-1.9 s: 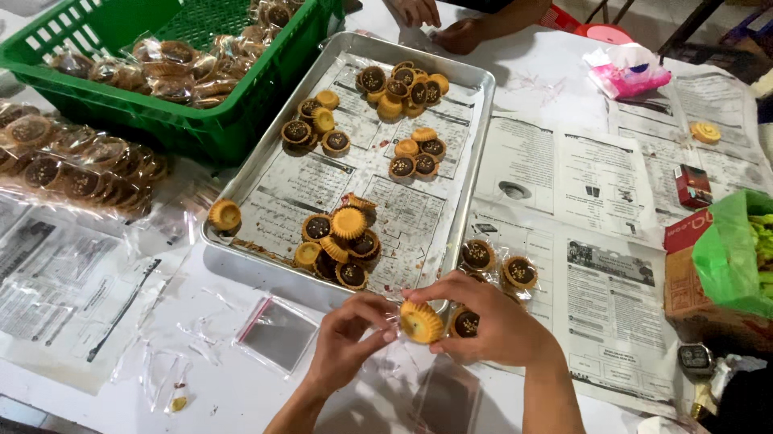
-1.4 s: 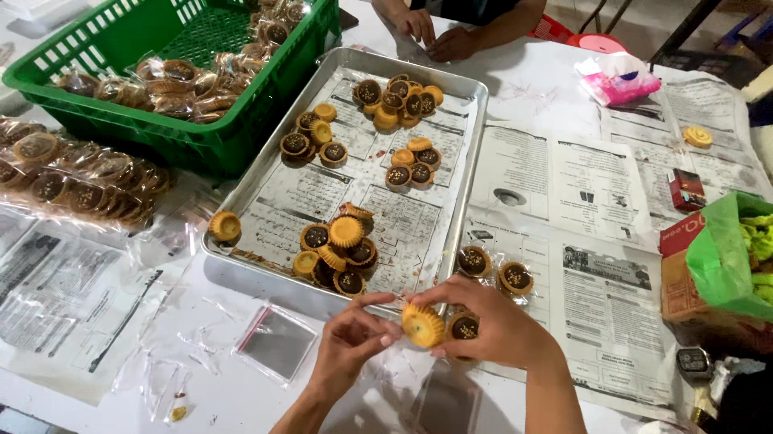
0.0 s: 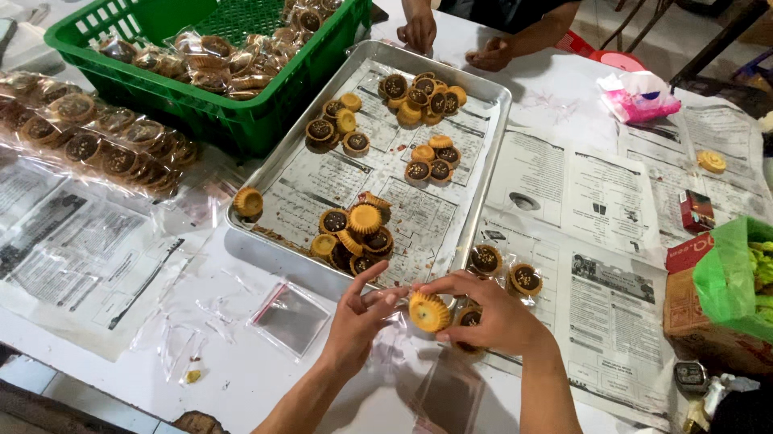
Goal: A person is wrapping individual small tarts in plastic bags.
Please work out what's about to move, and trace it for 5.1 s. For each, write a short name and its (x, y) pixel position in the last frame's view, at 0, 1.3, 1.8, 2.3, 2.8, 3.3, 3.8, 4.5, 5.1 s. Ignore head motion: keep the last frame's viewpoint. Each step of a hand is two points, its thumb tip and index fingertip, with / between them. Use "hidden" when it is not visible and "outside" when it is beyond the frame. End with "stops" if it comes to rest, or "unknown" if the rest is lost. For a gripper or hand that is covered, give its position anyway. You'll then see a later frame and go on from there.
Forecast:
small chocolate tart: (429, 312) (400, 301) (373, 296) (411, 318) (410, 314) (414, 320) stops
clear plastic bag: (402, 311) (400, 302) (377, 297) (412, 314) (411, 309) (413, 313) (414, 313) (401, 303) (411, 318)
left hand: (395, 296)/(390, 264) (395, 301)/(400, 284) (391, 301)/(390, 279) (401, 305)/(400, 301) (399, 301)/(395, 301) (394, 299)/(398, 298) (393, 299)/(396, 297) (402, 308)/(404, 303) (409, 311)/(412, 314)
right hand: (437, 335)/(420, 292) (421, 327)/(422, 295) (398, 345)/(398, 319) (428, 317)/(429, 286) (424, 295)/(420, 300) (433, 291)/(424, 308) (434, 291)/(433, 305) (407, 302)/(407, 295) (426, 304)/(427, 304)

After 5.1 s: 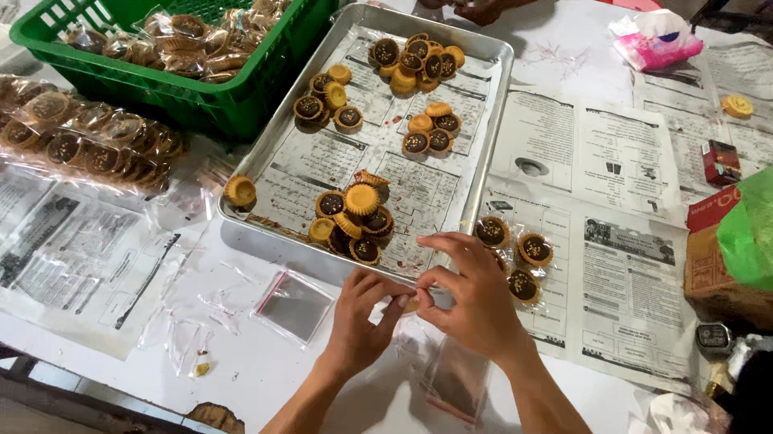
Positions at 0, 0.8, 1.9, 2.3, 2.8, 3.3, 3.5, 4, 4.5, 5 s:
small chocolate tart: (408, 305) (339, 263) stops
clear plastic bag: (408, 301) (339, 263) stops
left hand: (406, 294)/(410, 297) (313, 248)/(320, 244) stops
right hand: (423, 286)/(424, 286) (404, 290)/(410, 288) (418, 297)/(383, 273) (396, 305)/(416, 303) (393, 331)/(396, 292) (386, 323)/(368, 270) (388, 307)/(371, 263) (397, 292)/(385, 257) (384, 314)/(390, 297) (379, 334)/(394, 261)

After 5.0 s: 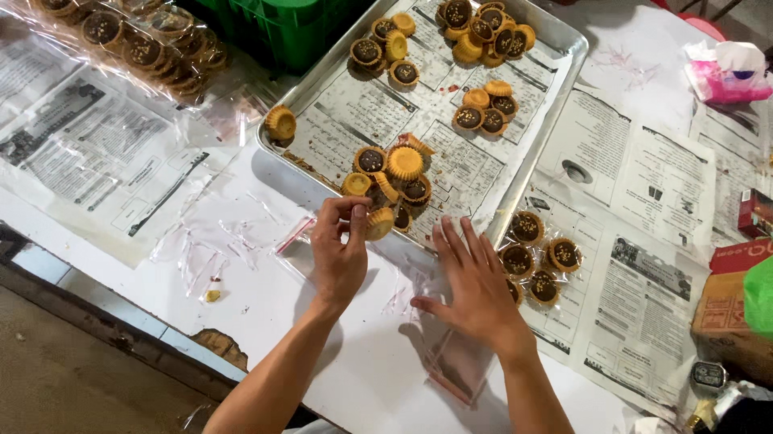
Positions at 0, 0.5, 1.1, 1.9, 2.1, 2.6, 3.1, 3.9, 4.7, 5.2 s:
small chocolate tart: (379, 223) (380, 222) (381, 222) (380, 223) (385, 226) (433, 270) (435, 275) (436, 296) (442, 284) (445, 281)
clear plastic bag: (379, 223) (380, 222) (381, 222) (380, 223) (385, 226) (433, 266) (436, 271) (436, 293) (444, 280) (445, 281)
left hand: (359, 203)/(367, 201) (358, 204)/(368, 202) (359, 204)/(369, 202) (359, 204)/(368, 201) (366, 210)/(376, 208) (417, 246)/(421, 243) (421, 251)/(420, 249) (407, 259)/(412, 260) (419, 269)/(432, 274) (410, 263)/(424, 271)
right hand: (404, 304)/(431, 235) (413, 288)/(436, 238) (398, 305)/(419, 290) (396, 304)/(408, 276) (408, 290)/(425, 288) (448, 262)/(445, 259) (451, 262)/(448, 254) (459, 273)/(451, 270) (434, 267)/(431, 260) (449, 262)/(445, 258)

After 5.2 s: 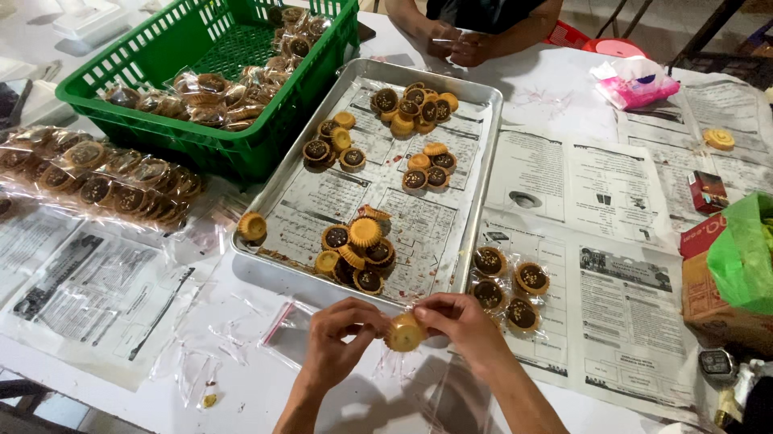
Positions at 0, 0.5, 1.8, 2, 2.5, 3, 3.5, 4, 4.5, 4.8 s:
small chocolate tart: (405, 333) (404, 337) (438, 316) (510, 288) (528, 307) stops
clear plastic bag: (405, 333) (404, 333) (438, 316) (510, 288) (528, 307) stops
clear plastic bag: hidden hidden (463, 404) (463, 404) (463, 404) (463, 404) (463, 404) (464, 406) (466, 395) (451, 374)
left hand: (374, 324)/(386, 328) (402, 327)/(390, 301) (422, 338)/(425, 328) (420, 340)/(428, 332) (419, 340)/(428, 335) (447, 411)/(455, 391) (452, 408)/(455, 396) (449, 405)/(456, 390) (418, 384)/(423, 367) (439, 358)/(442, 352)
right hand: (414, 314)/(411, 312) (408, 317)/(404, 317) (447, 310)/(446, 294) (517, 290)/(520, 281) (534, 298)/(538, 294) (531, 287)/(544, 292) (503, 316)/(510, 309) (472, 411)/(475, 410) (486, 388)/(483, 384) (459, 363)/(462, 356)

